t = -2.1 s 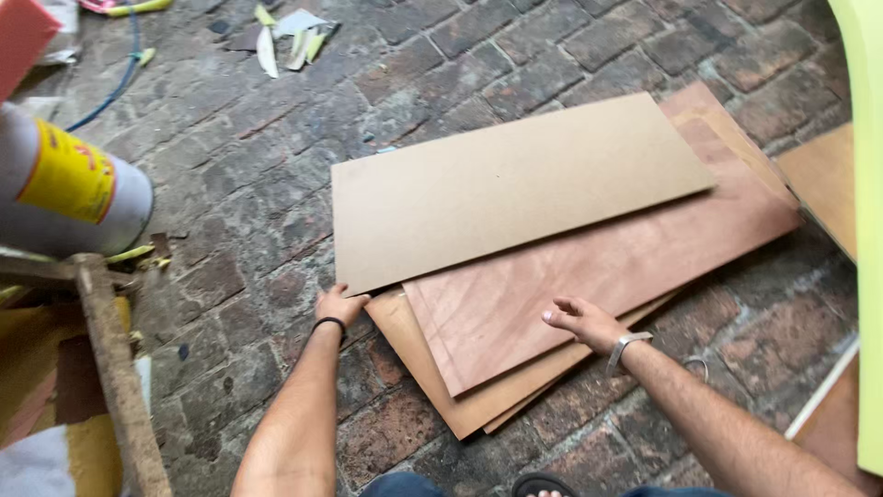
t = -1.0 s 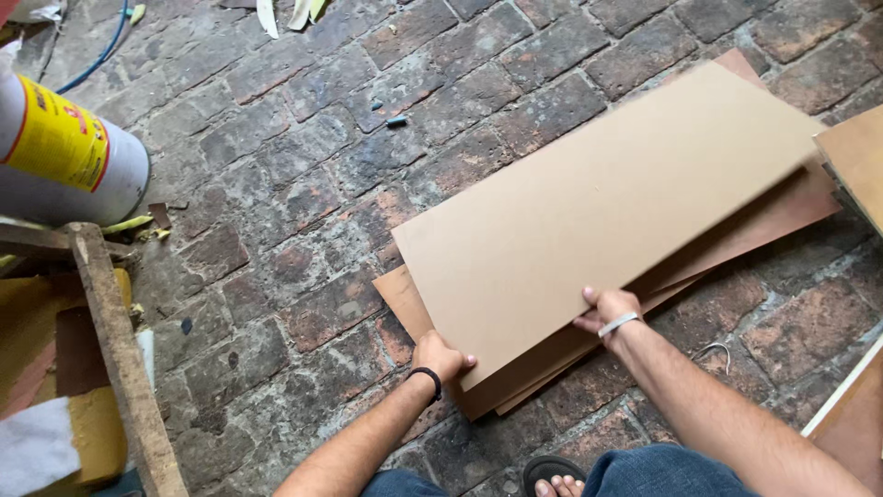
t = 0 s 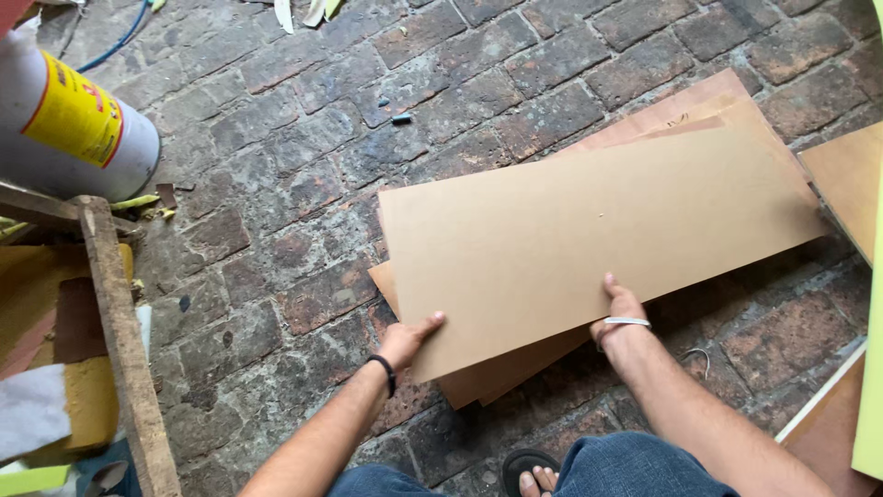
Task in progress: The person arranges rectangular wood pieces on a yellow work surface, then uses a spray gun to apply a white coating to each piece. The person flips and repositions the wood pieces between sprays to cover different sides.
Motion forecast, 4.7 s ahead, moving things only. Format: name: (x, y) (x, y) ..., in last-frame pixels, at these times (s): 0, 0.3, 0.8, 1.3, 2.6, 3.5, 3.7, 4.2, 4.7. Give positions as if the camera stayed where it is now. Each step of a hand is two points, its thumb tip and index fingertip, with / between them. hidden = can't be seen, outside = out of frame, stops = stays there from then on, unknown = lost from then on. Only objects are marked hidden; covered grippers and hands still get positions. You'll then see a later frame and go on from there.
tan MDF board: (593, 242) (553, 239) (566, 247) (551, 226) hidden outside outside outside hidden
reddish plywood board: (683, 128) (766, 214) (753, 228) (729, 221) hidden hidden hidden hidden hidden
light plywood board: (504, 373) (504, 373) (650, 295) (587, 308) hidden outside outside outside outside
left hand: (440, 316)/(433, 325) (403, 331)/(407, 334) (431, 362)/(429, 351) (417, 315)/(392, 306) unknown
right hand: (603, 266)/(593, 276) (552, 271)/(563, 285) (590, 286)/(603, 305) (593, 262)/(600, 285) unknown

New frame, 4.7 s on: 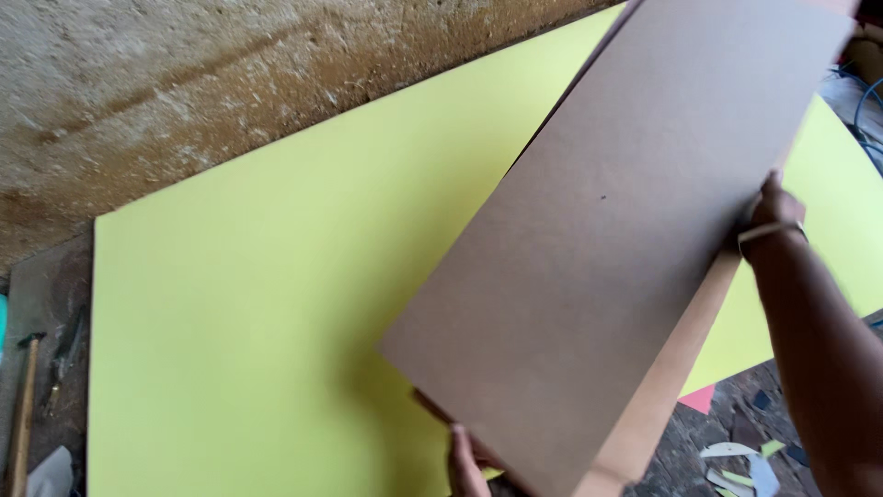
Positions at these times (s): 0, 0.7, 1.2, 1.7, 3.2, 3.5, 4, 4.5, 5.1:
tan MDF board: (614, 221) (606, 254) (422, 287) (251, 328) (243, 362) stops
reddish plywood board: (562, 310) (358, 358) stops
light plywood board: (669, 373) (519, 387) stops
metal spray gun with blue hose: hidden hidden hidden outside outside outside outside outside (168, 365)
left hand: (447, 422)/(466, 418) (495, 330)/(464, 325) (344, 406)/(350, 414) (245, 471)/(230, 472) (48, 444)/outside outside outside outside outside/(239, 494)
right hand: (777, 167)/(752, 180) (644, 334)/(682, 318) (498, 337)/(522, 315) (362, 357)/(382, 324) (252, 490)/(266, 445) (254, 492)/(268, 446) outside/(216, 460) outside/(202, 483) (212, 391)/(232, 383)

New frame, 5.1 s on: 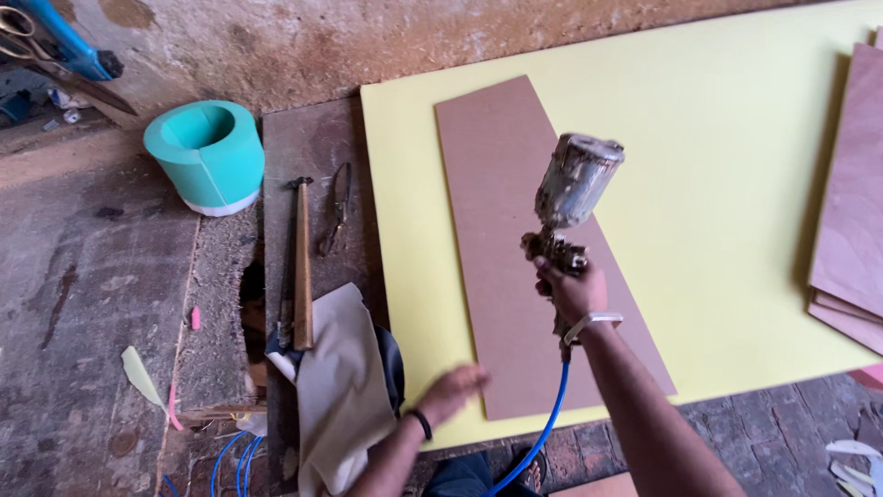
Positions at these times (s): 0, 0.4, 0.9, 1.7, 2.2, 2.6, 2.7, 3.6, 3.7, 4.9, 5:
metal spray gun with blue hose: (568, 214) (546, 103) (600, 63) (707, 270) (670, 385) (577, 283) (595, 232) (644, 296) (661, 256) (696, 224) (702, 237)
grey and cream cloth: (345, 387) (345, 387) (345, 387) (345, 387) (310, 376) (316, 382) (311, 380) (318, 394) stops
left hand: (492, 376)/(486, 375) (488, 424)/(494, 444) (479, 412)/(488, 421) (426, 399)/(411, 377) (319, 395)/(294, 362) (359, 401)/(334, 364) (372, 399)/(351, 368) (452, 439)/(444, 389) (450, 437)/(443, 387) (454, 449)/(442, 385) (454, 451)/(443, 386)
right hand: (538, 260)/(546, 260) (521, 156)/(533, 156) (565, 115)/(579, 115) (663, 313)/(674, 310) (637, 431)/(643, 430) (550, 328)/(560, 321) (555, 281)/(573, 267) (613, 359)/(626, 337) (616, 317)/(636, 289) (635, 285)/(664, 253) (644, 304)/(665, 274)

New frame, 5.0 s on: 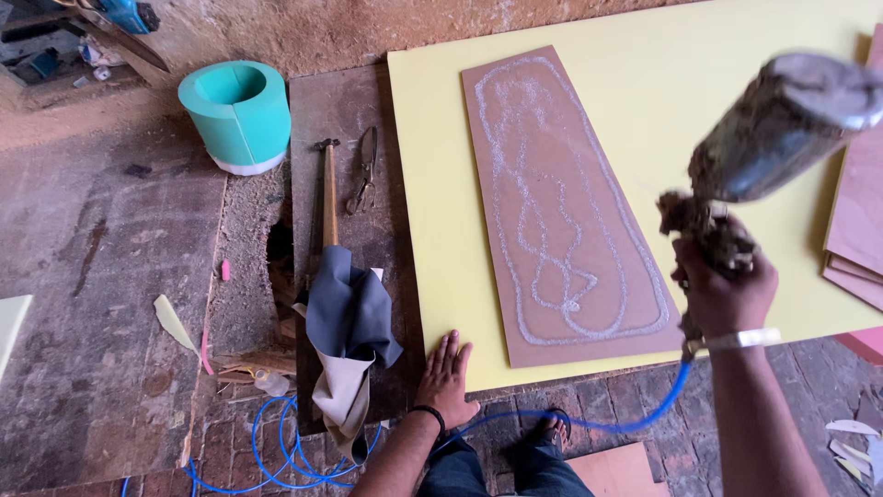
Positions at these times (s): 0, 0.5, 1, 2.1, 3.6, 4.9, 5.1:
tan MDF board: (555, 207) (555, 207) (555, 207) (555, 207) (550, 215) (440, 203) (439, 213)
metal spray gun with blue hose: (752, 166) (710, 280) (567, 210) (298, 243) (262, 235) stops
left hand: (475, 403)/(465, 341) (476, 402)/(463, 341) (546, 379)/(539, 336) (318, 312)/(313, 313) (490, 367)/(491, 338) (421, 334)/(422, 358) (405, 357)/(398, 353)
right hand: (682, 244)/(704, 217) (688, 347)/(709, 324) (527, 286)/(550, 248) (390, 310)/(396, 297) (694, 372)/(689, 362) (509, 274)/(503, 280) (522, 277)/(520, 274)

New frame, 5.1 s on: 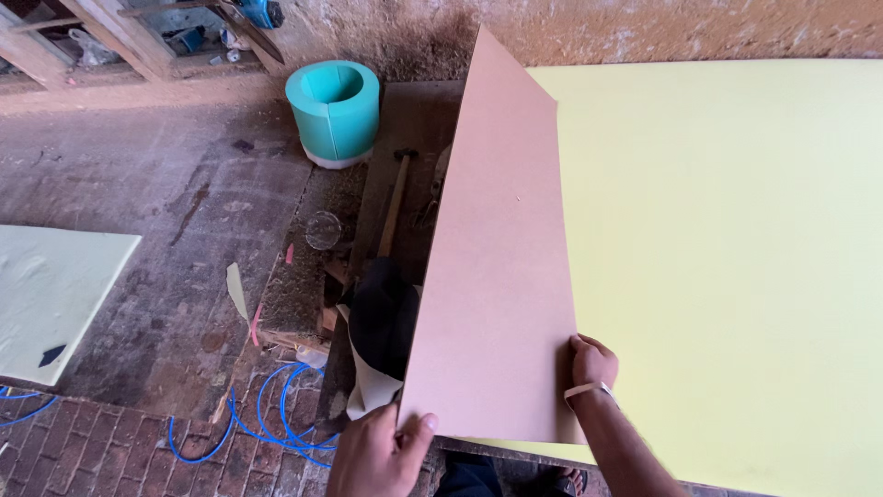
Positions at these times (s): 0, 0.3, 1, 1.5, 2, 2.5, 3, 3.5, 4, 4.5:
tan MDF board: (499, 255) (523, 266) (560, 256) (563, 275) (562, 261) (562, 281) (558, 287) (557, 283) (569, 254) (569, 254)
left hand: (422, 409)/(419, 399) (429, 441)/(410, 418) (469, 442)/(456, 410) (460, 439)/(451, 410) (456, 437)/(450, 409) (455, 437)/(448, 411) (453, 438)/(444, 414) (451, 435)/(441, 416) (499, 414)/(488, 371) (556, 210)/(551, 169)
right hand: (576, 339)/(575, 334) (626, 360)/(629, 353) (670, 361)/(672, 349) (661, 370)/(664, 355) (656, 371)/(659, 357) (655, 377)/(653, 363) (646, 375)/(645, 361) (632, 374)/(638, 366) (627, 382)/(626, 340) (637, 410)/(633, 372)

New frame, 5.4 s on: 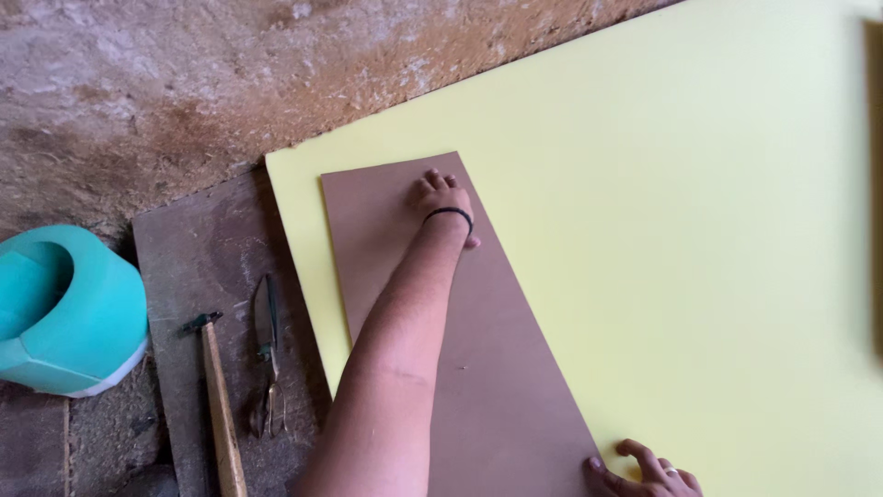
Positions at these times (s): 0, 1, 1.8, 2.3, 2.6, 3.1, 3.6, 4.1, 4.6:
reddish plywood board: hidden outside (693, 293) (493, 336) (478, 352) (489, 327) (486, 340) stops
metal spray gun with blue hose: outside outside outside outside outside (134, 479) (133, 480) outside outside
left hand: (474, 246)/(448, 178) (838, 328)/(794, 307) (644, 487)/(603, 492) outside outside (193, 462)/(64, 487) (165, 482)/outside outside outside
right hand: outside/(588, 468) outside (788, 373)/(776, 400) (594, 365)/(594, 385) (593, 388)/(602, 391) (601, 399)/(617, 384) (596, 430)/(626, 398) (589, 420)/(622, 386) outside/(248, 482)

